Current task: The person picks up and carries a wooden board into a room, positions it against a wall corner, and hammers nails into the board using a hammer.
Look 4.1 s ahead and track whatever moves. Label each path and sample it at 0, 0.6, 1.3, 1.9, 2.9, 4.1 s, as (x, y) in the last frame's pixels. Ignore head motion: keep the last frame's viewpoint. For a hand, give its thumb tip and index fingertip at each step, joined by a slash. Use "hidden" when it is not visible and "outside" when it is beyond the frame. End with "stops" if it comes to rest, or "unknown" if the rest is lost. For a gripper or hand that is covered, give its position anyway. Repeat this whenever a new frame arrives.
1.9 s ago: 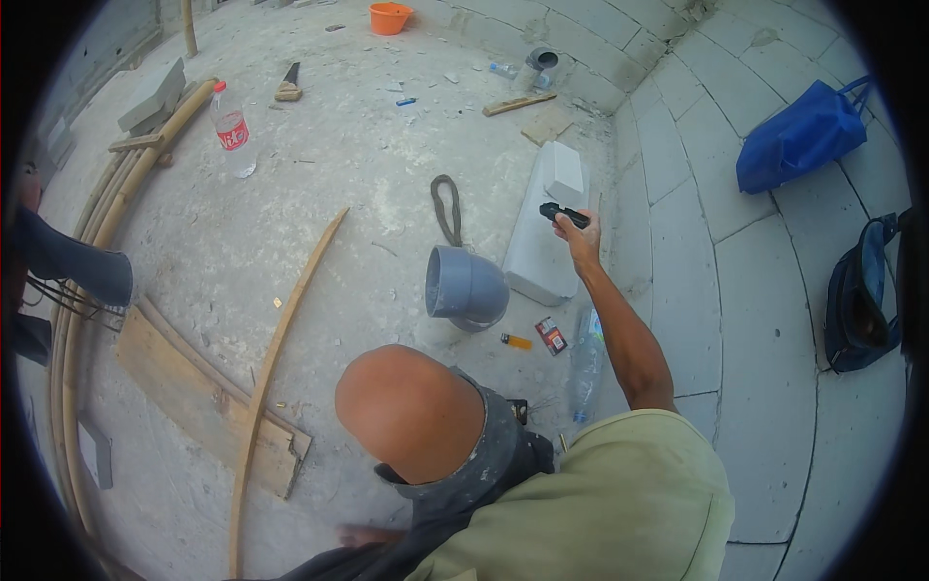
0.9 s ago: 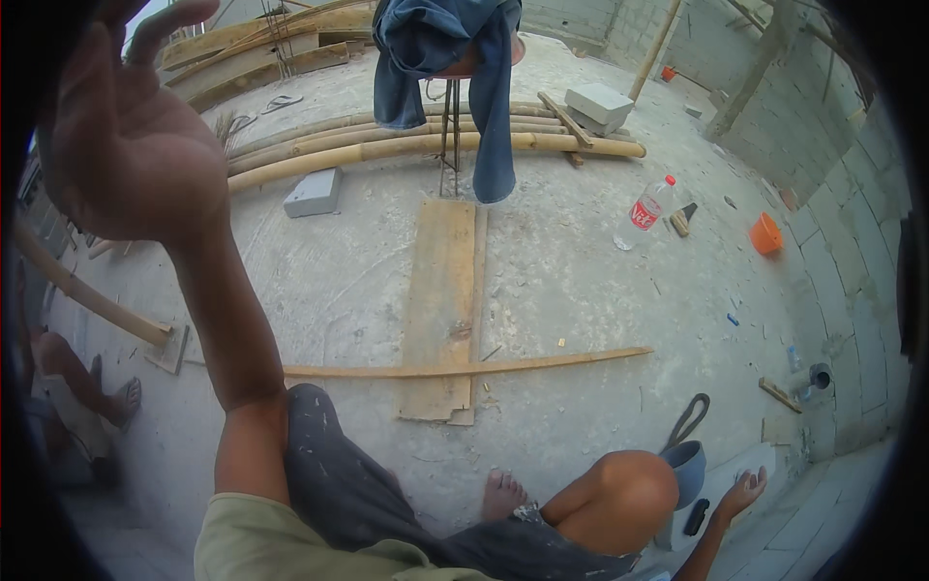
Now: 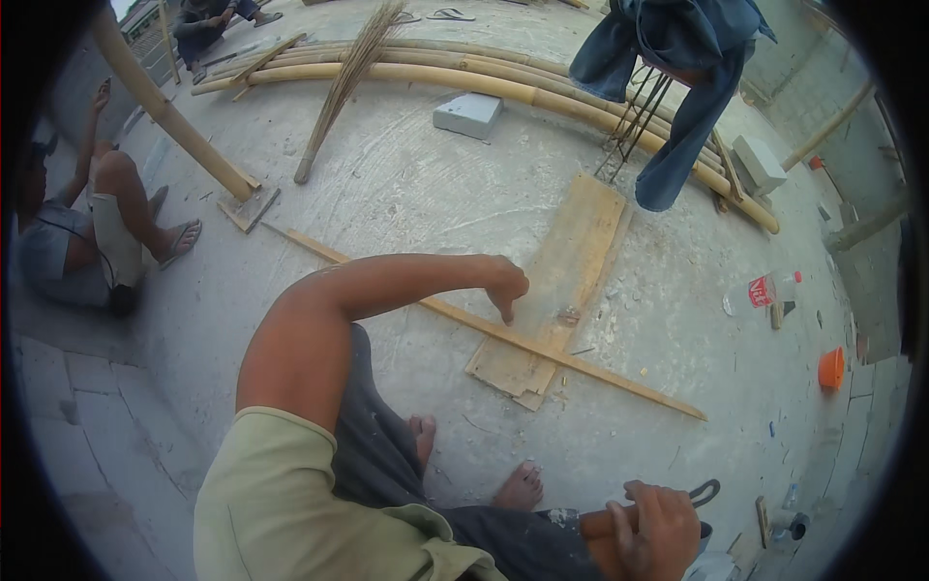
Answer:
long narrow wooden strip: (486, 327) (443, 314) (445, 369) (273, 473) (144, 520) (33, 339)
left hand: (505, 321)/(503, 295) (505, 345)/(485, 327) (554, 448)/(525, 403) outside/(363, 522) unknown
right hand: (618, 506)/(638, 486) (652, 412)/(661, 384) (699, 503)/(708, 485) unknown

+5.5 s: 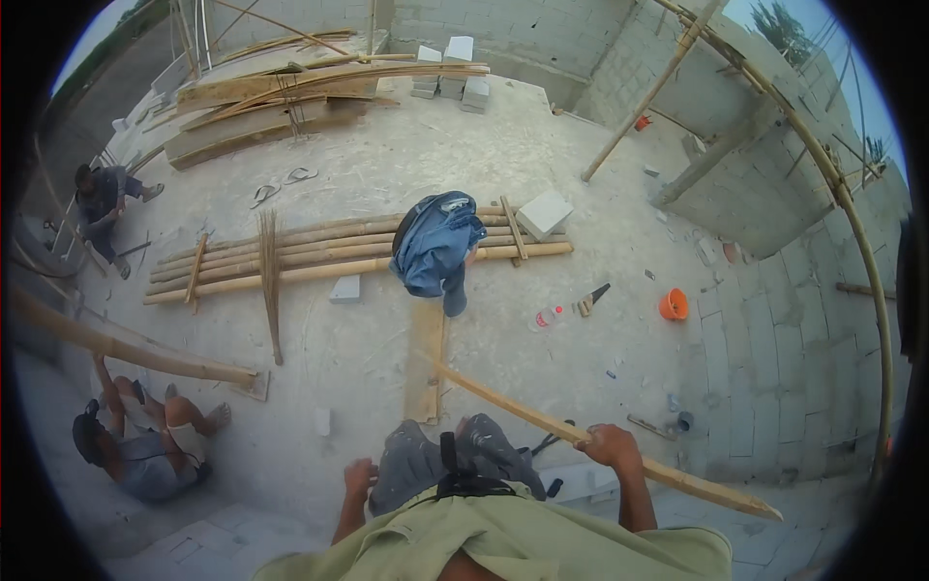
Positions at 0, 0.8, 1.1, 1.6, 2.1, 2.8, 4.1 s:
long narrow wooden strip: (584, 437) (643, 508) (633, 501) (639, 494) (670, 471) (733, 410) (730, 410)
left hand: (368, 455)/(372, 458) (450, 379)/(447, 383) (448, 383)/(445, 383) (505, 318)/(505, 322) (549, 286)/(547, 289) (597, 261)/(594, 264) (621, 221)/(614, 221)
right hand: (575, 443)/(590, 434) (682, 462)/(687, 470) (680, 446)/(681, 451) (690, 413)/(689, 419) (718, 386)/(720, 390) (753, 344)/(753, 347) (748, 317)/(748, 319)

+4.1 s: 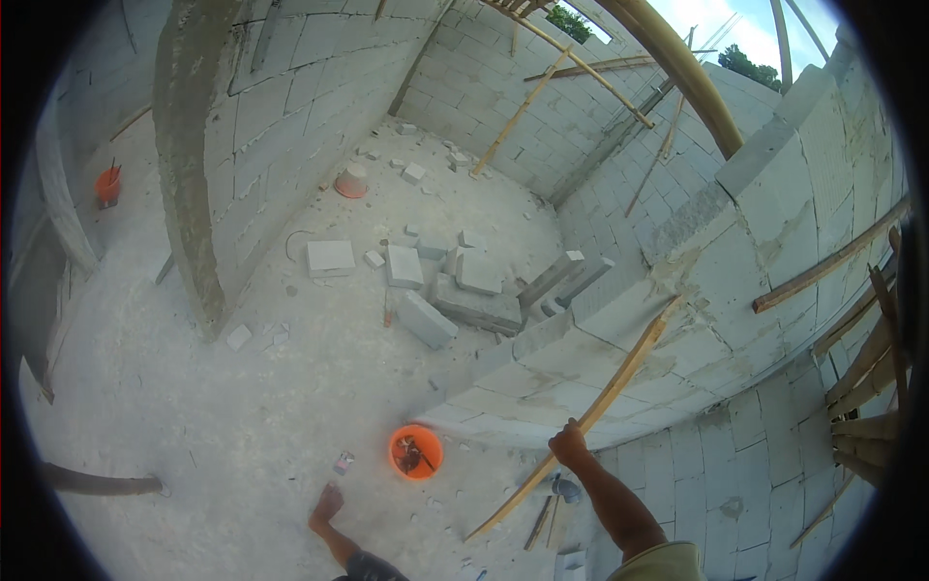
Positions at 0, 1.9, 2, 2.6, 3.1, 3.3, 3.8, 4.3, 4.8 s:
long narrow wooden strip: (584, 423) (515, 440) (515, 440) (515, 440) (515, 440) (515, 440) (515, 440) (515, 440) hidden
left hand: outside (279, 373)/(275, 373) (279, 374)/(277, 373) (331, 355)/(329, 353) (334, 342)/(332, 340) (333, 356)/(331, 353) (317, 511)/(321, 508) (278, 559)/(282, 552) unknown
right hand: (558, 442)/(560, 445) (265, 533)/(267, 537) (258, 531)/(261, 535) unknown

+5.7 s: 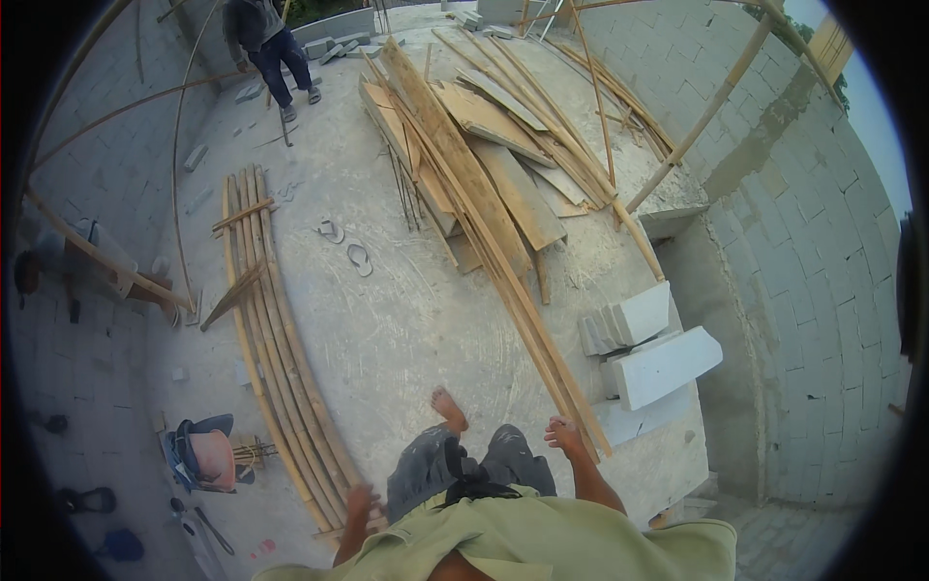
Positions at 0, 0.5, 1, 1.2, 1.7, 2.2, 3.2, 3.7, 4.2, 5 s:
L-shaped wooden formwork board: (453, 153) (453, 153) (453, 153) (447, 141) (456, 133) (469, 137) (455, 314) (432, 410) (468, 467) outside
left hand: (376, 478)/(377, 476) (338, 417)/(340, 421) (371, 396)/(369, 403) (370, 367)/(367, 374) (379, 351)/(374, 359) (374, 369)/(368, 372) (404, 188)/(427, 184) (408, 218)/(419, 217) (464, 296)/(477, 295) (542, 525)/(556, 517)
right hand: (557, 418)/(555, 416) (511, 274)/(510, 278) (484, 192)/(498, 187) (478, 188)/(490, 192) (480, 163)/(490, 172) (485, 160)/(497, 168) (422, 285)/(435, 291) (390, 359)/(401, 368) (375, 498)/(377, 521) (366, 434)/(369, 433)

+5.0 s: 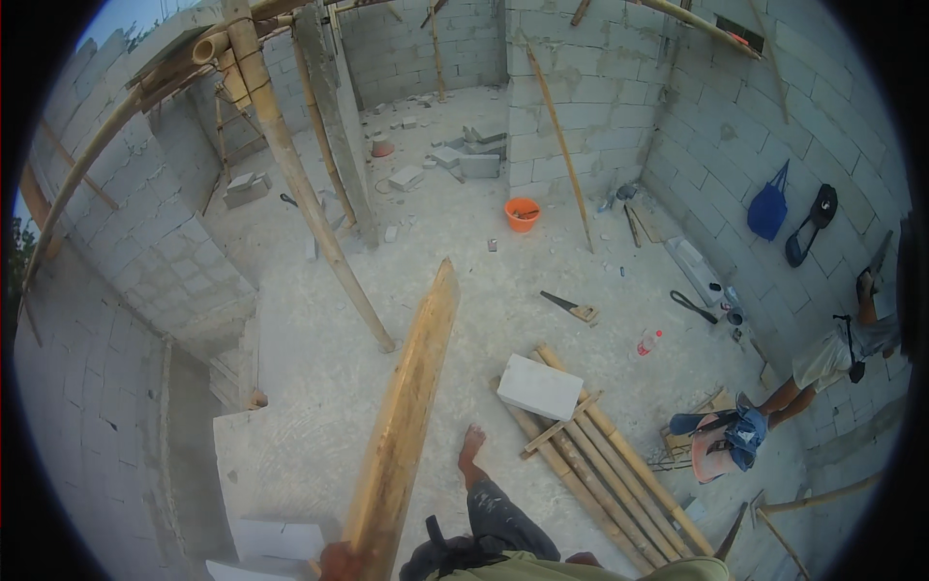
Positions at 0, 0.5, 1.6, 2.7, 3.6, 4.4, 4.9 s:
L-shaped wooden formwork board: (392, 458) (431, 254) (429, 139) (438, 68) (460, 43) (476, 43) (494, 35)
left hand: (365, 551)/(352, 548) (380, 389)/(370, 400) (413, 220)/(403, 227) (432, 122)/(427, 126) (453, 80)/(449, 83) (458, 67)/(454, 69) (478, 50)/(476, 49)
right hand: (553, 559)/(550, 559) (541, 438)/(544, 436) (527, 236)/(526, 244) (484, 141)/(486, 147) (485, 88)/(485, 92) (467, 62)/(472, 69) (489, 50)/(493, 53)

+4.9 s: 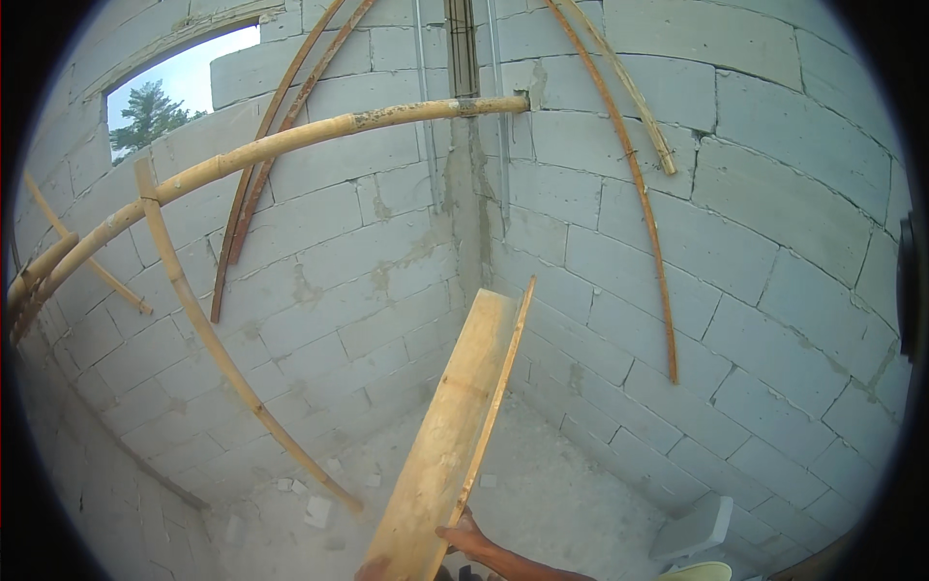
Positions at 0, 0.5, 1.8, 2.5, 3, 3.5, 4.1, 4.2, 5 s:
L-shaped wooden formwork board: (436, 479) (435, 390) (414, 289) (399, 276) (384, 195) hidden hidden hidden hidden
left hand: (399, 575)/(381, 560) (405, 449)/(402, 457) (393, 351)/(384, 364) (405, 347)/(395, 358) (513, 549)/(516, 560) outside unknown
right hand: (433, 525)/(450, 503) (437, 452)/(451, 423) (452, 335)/(447, 333) (451, 324)/(447, 316) (451, 363)/(446, 365) (442, 477)/(432, 481) (356, 545)/(359, 547) (355, 546)/(358, 549) outside

